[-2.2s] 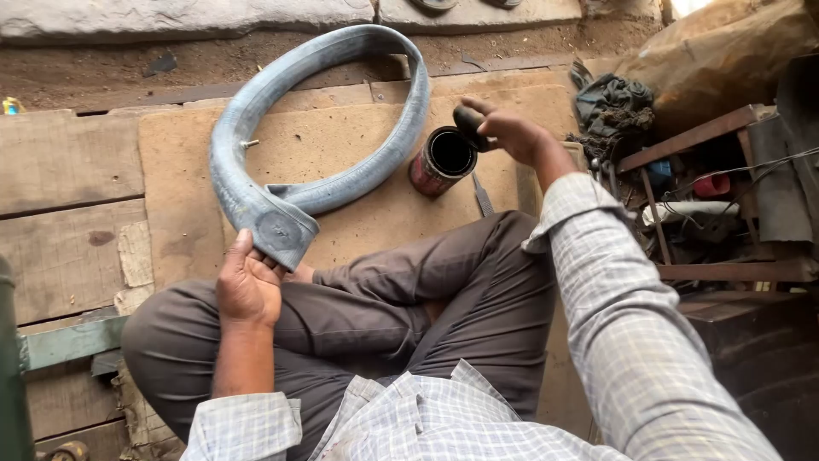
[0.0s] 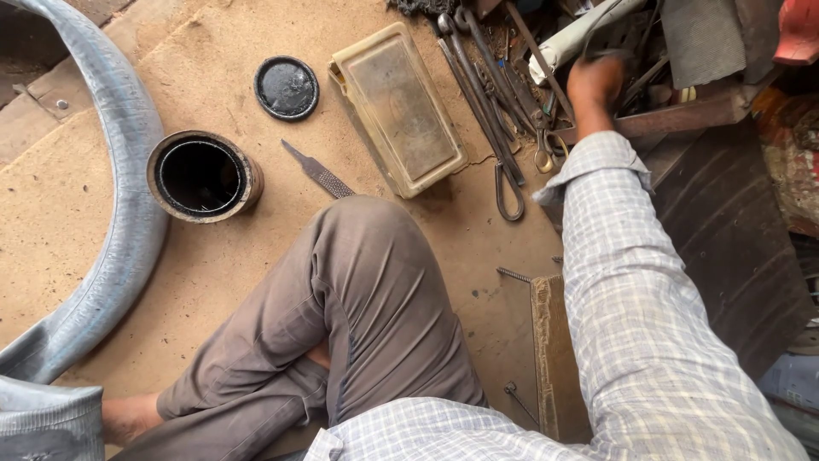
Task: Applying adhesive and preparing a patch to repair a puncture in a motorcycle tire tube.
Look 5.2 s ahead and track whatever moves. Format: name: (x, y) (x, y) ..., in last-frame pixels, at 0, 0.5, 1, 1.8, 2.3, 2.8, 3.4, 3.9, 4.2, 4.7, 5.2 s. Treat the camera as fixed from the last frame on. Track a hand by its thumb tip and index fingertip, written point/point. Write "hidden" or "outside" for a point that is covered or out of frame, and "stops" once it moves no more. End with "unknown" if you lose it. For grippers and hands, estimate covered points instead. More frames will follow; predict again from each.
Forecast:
blue-grey rubber inner tube: hidden hidden (139, 227) (148, 221) outside outside outside outside outside outside outside
dark-handled glue brush: hidden hidden hidden (559, 65) (480, 138) (308, 243) (220, 229) (212, 214) (216, 221) (244, 220) (264, 206)
right hand: (583, 60)/(604, 61) (553, 72)/(545, 82) (557, 68)/(547, 80) (582, 65)/(570, 85) (495, 172)/(480, 178) (349, 245)/(339, 232) (234, 202)/(242, 188) (196, 226)/(210, 204) (225, 209)/(222, 204) (272, 201)/(262, 196) (308, 193)/(298, 184)

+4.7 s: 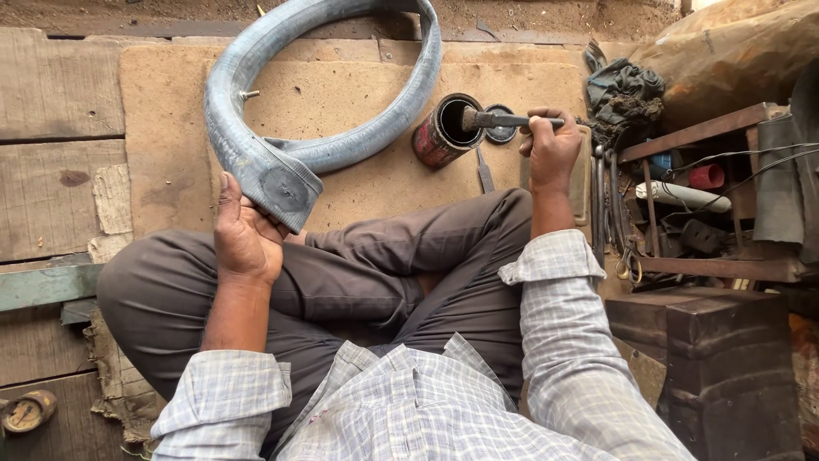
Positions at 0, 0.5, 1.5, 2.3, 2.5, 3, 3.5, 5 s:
blue-grey rubber inner tube: (230, 138) (219, 119) (241, 140) (238, 143) (236, 143) (235, 145) (229, 142) (238, 144)
dark-handled glue brush: (508, 120) (509, 127) (509, 127) (501, 129) (494, 131) (498, 118) (372, 148) (326, 175)
left hand: (217, 174)/(269, 165) (219, 156)/(255, 140) (241, 190)/(276, 179) (252, 191)/(273, 171) (251, 191)/(272, 171) (250, 191)/(268, 171) (246, 188)/(227, 164) (267, 186)/(294, 173)
right hand: (536, 118)/(534, 112) (543, 133)/(541, 125) (550, 123)/(535, 127) (536, 133)/(529, 125) (529, 135)/(521, 126) (545, 123)/(531, 120) (433, 117)/(413, 121) (322, 173)/(321, 161)

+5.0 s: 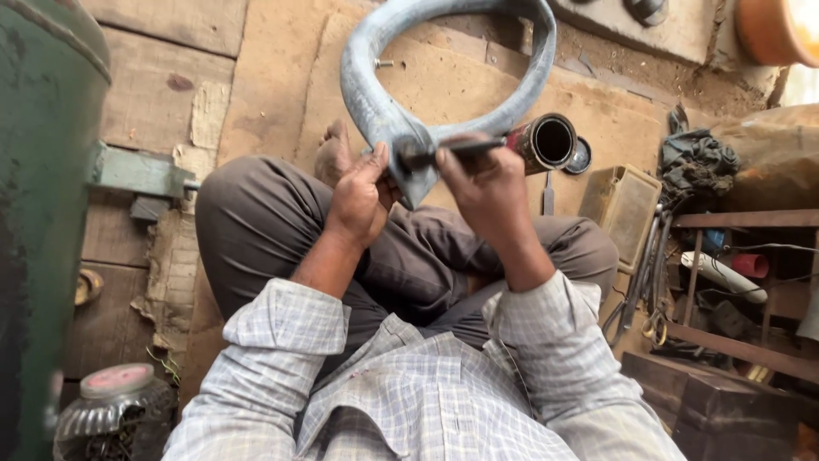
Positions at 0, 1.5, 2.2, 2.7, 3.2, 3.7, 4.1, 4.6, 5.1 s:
dark-handled glue brush: (448, 152) (455, 180) (455, 168) (448, 169) stops
left hand: (377, 146)/(402, 143) (380, 156)/(383, 135) (381, 159)/(355, 131) (380, 162)/(358, 133) (380, 163)/(360, 133) (379, 160)/(372, 133) (382, 160)/(380, 131) (377, 159)/(373, 128) (377, 158)/(394, 147)
right hand: (446, 149)/(447, 138) (446, 187)/(443, 170) (445, 179)/(442, 161) (439, 173)/(437, 162) (438, 175)/(435, 167) (440, 174)/(436, 165) (436, 174)/(434, 165) stops

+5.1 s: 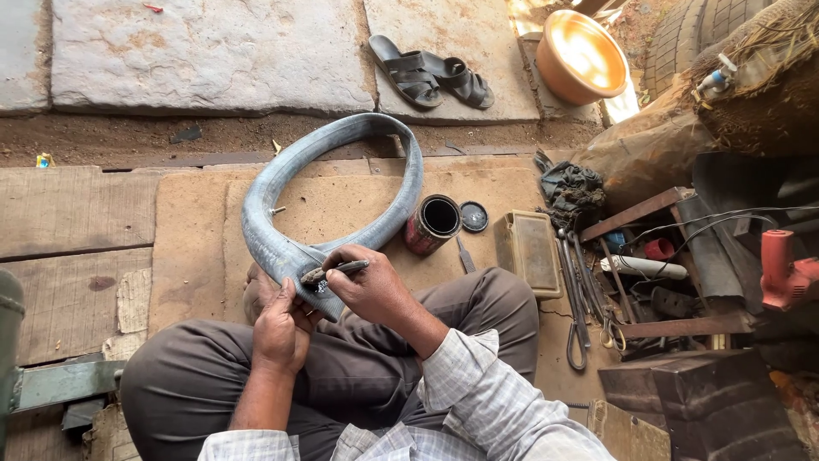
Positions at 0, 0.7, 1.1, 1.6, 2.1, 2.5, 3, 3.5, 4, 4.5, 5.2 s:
blue-grey rubber inner tube: (262, 238) (265, 238) (264, 239) (269, 233) (259, 232) (256, 234) (277, 230) (269, 234) (263, 235) stops
dark-handled glue brush: (337, 269) (338, 269) (337, 270) (333, 262) (331, 247) (329, 245) (347, 260) (365, 253) (351, 257) (359, 255) (379, 244)
left hand: (286, 279)/(301, 264) (288, 279)/(291, 259) (289, 280)/(279, 256) (289, 274)/(305, 262) (280, 268)/(251, 260) (278, 272)/(272, 254) (293, 274)/(299, 254) (287, 272)/(267, 257) (281, 272)/(276, 248) (274, 275)/(269, 250) (276, 274)/(290, 259)
right hand: (330, 275)/(326, 270) (332, 275)/(328, 269) (331, 276)/(329, 271) (335, 266)/(334, 255) (327, 252)/(322, 249) (323, 249)/(317, 248) (336, 270)/(334, 261) (382, 246)/(359, 239) (346, 259)/(339, 250) (358, 266)/(348, 251) (377, 252)/(371, 238)

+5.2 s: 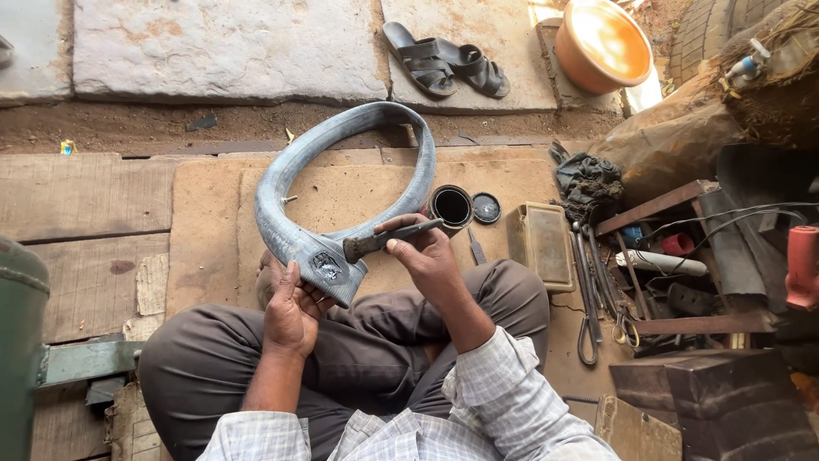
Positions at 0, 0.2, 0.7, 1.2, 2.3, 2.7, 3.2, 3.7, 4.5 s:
dark-handled glue brush: (392, 236) (449, 206) (419, 225) (389, 234) (401, 223) (364, 238) (413, 196) (382, 230) (375, 240)
left hand: (289, 264)/(303, 249) (297, 260)/(313, 247) (292, 260)/(308, 244) (320, 281)/(320, 257) (325, 282)/(324, 263) (324, 281)/(323, 269) (326, 281)/(326, 257) stops
right hand: (389, 244)/(384, 230) (445, 215)/(435, 203) (437, 219)/(429, 208) (396, 235)/(391, 219) (401, 224)/(402, 213) (357, 245)/(355, 232) (430, 196)/(420, 188) (404, 222)/(391, 220) (378, 241)/(369, 232)

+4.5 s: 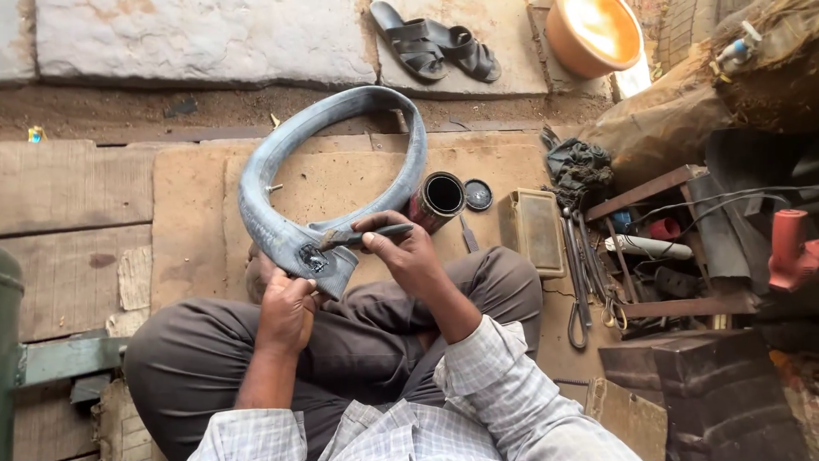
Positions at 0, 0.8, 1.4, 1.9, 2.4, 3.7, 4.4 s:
blue-grey rubber inner tube: (260, 218) (251, 220) (250, 217) (254, 217) (254, 217) (243, 218) (252, 221)
dark-handled glue brush: (365, 236) (346, 246) (347, 245) (342, 231) (338, 248) (322, 251) (340, 250)
left hand: (311, 278)/(307, 255) (308, 277)/(306, 252) (306, 277)/(303, 250) (308, 278)/(308, 253) (309, 279)/(309, 257) (263, 257)/(266, 238) (274, 267)/(288, 251)
right hand: (367, 237)/(358, 228) (350, 249)/(341, 242) (354, 248)/(342, 241) (345, 236)/(335, 228) (344, 255)/(328, 247) (335, 261)/(319, 257) (345, 261)/(333, 253)

